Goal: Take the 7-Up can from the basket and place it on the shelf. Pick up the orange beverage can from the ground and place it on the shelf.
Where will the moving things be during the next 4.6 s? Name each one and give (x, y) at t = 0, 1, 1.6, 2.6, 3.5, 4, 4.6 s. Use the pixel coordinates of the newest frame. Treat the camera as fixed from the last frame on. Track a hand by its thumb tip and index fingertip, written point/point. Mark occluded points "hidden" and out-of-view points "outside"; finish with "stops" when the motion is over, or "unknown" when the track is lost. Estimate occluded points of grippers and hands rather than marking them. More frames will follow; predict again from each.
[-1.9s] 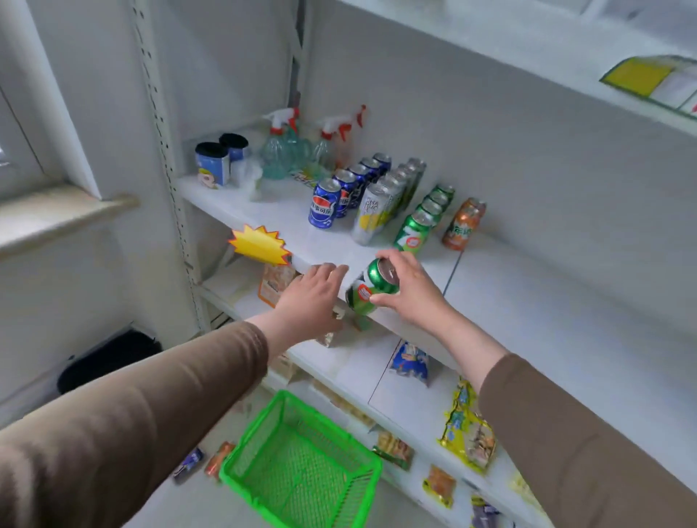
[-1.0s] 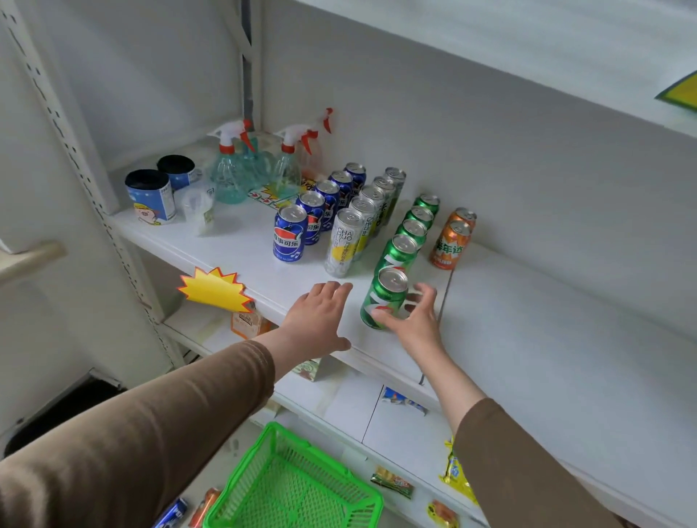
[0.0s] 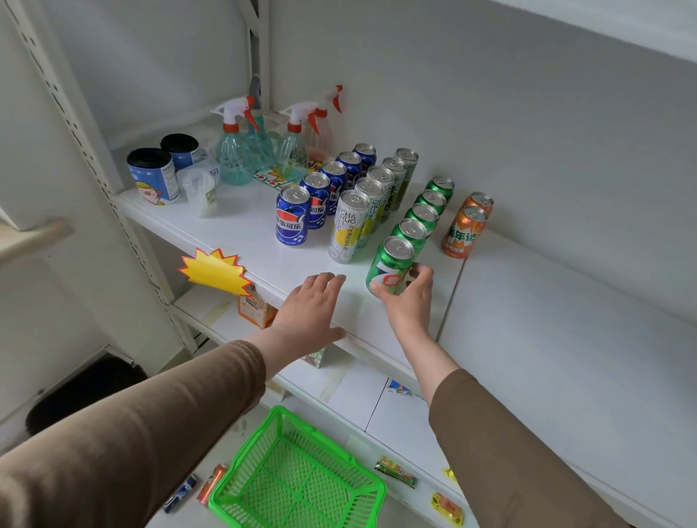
orange soda can: (211, 484) (211, 484) (211, 484) (201, 450) (286, 342) (452, 308) (453, 258)
left hand: (346, 327)/(343, 270) (111, 438)/(125, 379) (156, 487)/(162, 447) (164, 478)/(168, 441) (231, 379)/(239, 301) (413, 354)/(413, 288) (439, 329)/(434, 272)
right hand: (373, 284)/(409, 270) (174, 423)/(191, 386) (191, 474)/(207, 455) (186, 454)/(208, 451) (260, 338)/(307, 323) (427, 308)/(464, 297) (431, 259)/(466, 252)

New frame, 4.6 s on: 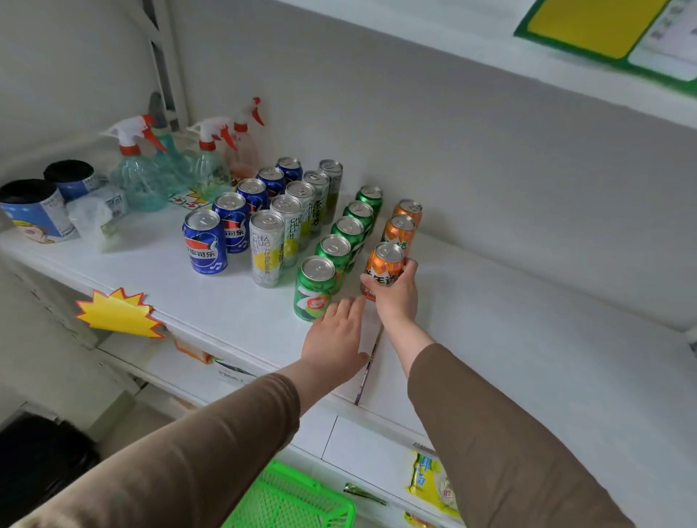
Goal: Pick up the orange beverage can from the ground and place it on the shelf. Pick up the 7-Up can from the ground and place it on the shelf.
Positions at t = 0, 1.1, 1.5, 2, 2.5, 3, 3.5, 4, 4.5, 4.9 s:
green 7-Up can: (179, 443) (179, 443) (179, 443) (179, 443) (179, 443) (168, 448) (93, 483) outside (179, 351) (260, 335)
left hand: (370, 348)/(360, 288) (258, 405)/(255, 336) (57, 513)/(66, 429) outside/(30, 508) (104, 522)/(102, 484) (103, 518)/(102, 481) outside/(62, 483) outside (153, 394)/(154, 308) (227, 373)/(232, 300)
right hand: (360, 273)/(396, 262) (302, 355)/(348, 317) (110, 469)/(150, 413) outside/(117, 486) (165, 472)/(173, 452) (176, 458)/(181, 441) (95, 495)/(117, 464) (0, 469)/(50, 410) (192, 349)/(235, 306) (264, 330)/(302, 310)

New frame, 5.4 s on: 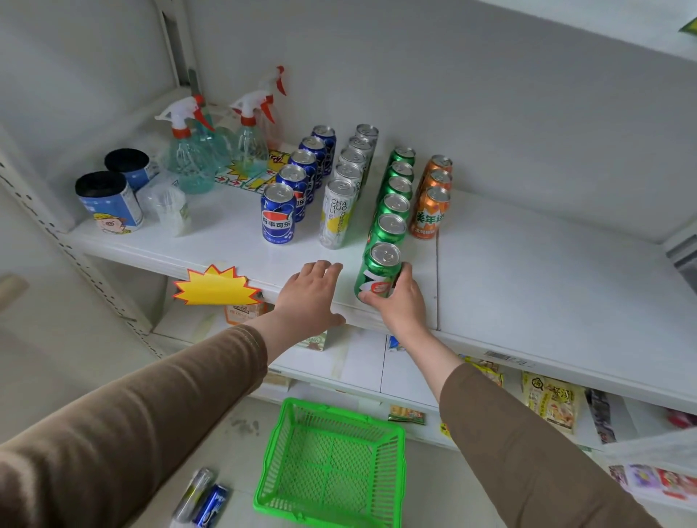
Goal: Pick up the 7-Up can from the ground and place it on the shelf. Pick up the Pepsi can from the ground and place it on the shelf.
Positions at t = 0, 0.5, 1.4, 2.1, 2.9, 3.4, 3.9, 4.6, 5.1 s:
blue Pepsi can: (211, 506) (211, 506) (211, 506) (211, 506) (208, 501) (198, 454) (288, 344) (268, 249) (265, 238)
left hand: (345, 314)/(339, 257) (333, 320)/(325, 263) (117, 526)/(118, 453) outside/(159, 510) outside/(165, 505) (154, 497)/(145, 429) (248, 399)/(231, 311) (234, 309)/(214, 239) (234, 303)/(218, 235)
right hand: (357, 295)/(389, 277) (359, 289)/(396, 269) (176, 502)/(201, 424) (200, 519)/(209, 491) (195, 501)/(213, 496) (177, 451)/(214, 424) (268, 344)/(305, 314) (239, 255)/(286, 233) (259, 264)/(286, 236)

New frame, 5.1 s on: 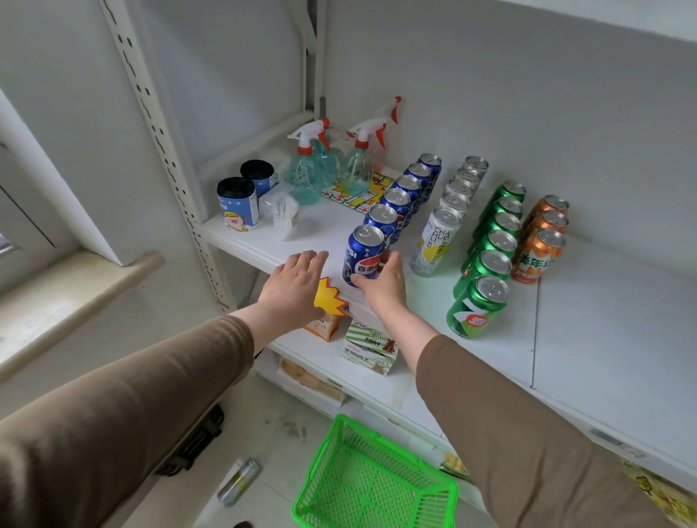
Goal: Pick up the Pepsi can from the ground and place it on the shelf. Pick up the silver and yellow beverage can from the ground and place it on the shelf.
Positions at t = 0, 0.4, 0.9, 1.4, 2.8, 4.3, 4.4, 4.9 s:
silver and yellow can: (239, 481) (239, 481) (239, 481) (239, 481) (237, 481) (411, 301) (415, 292) (421, 276)
left hand: (325, 312)/(324, 246) (320, 311)/(318, 247) (310, 322)/(305, 260) (241, 397)/(238, 339) (207, 509)/(204, 473) (370, 347)/(365, 279) (375, 339)/(370, 272) (378, 332)/(375, 273)
right hand: (353, 279)/(381, 257) (341, 276)/(381, 256) (339, 272)/(385, 256) (284, 386)/(309, 336) (229, 474)/(250, 472) (386, 297)/(426, 285) (390, 288)/(428, 279) (399, 301)/(432, 281)

